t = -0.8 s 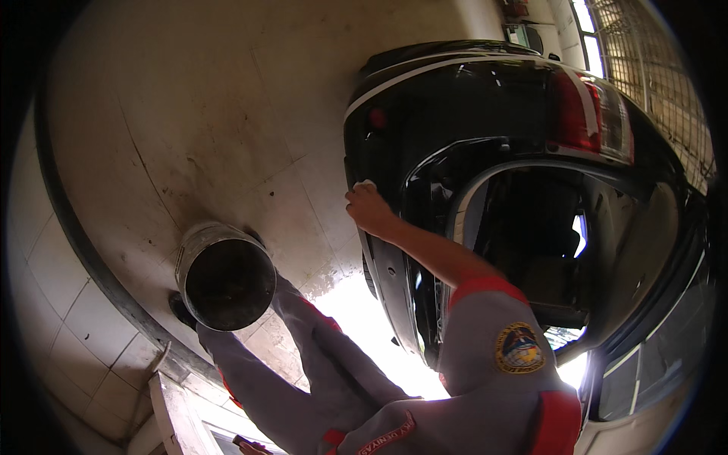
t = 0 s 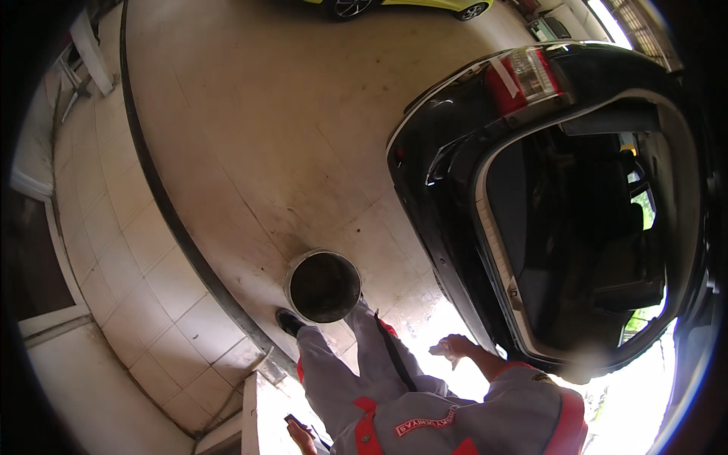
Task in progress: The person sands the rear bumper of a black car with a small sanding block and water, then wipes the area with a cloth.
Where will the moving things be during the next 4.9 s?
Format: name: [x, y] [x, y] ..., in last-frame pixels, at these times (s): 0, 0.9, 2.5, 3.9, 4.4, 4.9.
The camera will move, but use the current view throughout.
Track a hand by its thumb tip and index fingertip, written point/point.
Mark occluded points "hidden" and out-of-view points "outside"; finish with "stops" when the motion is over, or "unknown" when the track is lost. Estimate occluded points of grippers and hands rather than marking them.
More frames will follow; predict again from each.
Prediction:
white wiping cloth: [442, 349] [370, 317] hidden hidden hidden hidden
small dark sanding block: [297, 424] [269, 425] [277, 314] hidden hidden hidden
left hand: [287, 418]/[295, 420] [263, 417]/[272, 421] [281, 313]/[279, 306] [238, 365]/[206, 344] [165, 338]/[167, 340] [143, 173]/[152, 190]
right hand: [448, 352]/[439, 345] [389, 320]/[384, 313] [358, 415]/[363, 412] [383, 385]/[386, 376] [323, 346]/[333, 341] [313, 250]/[322, 259]

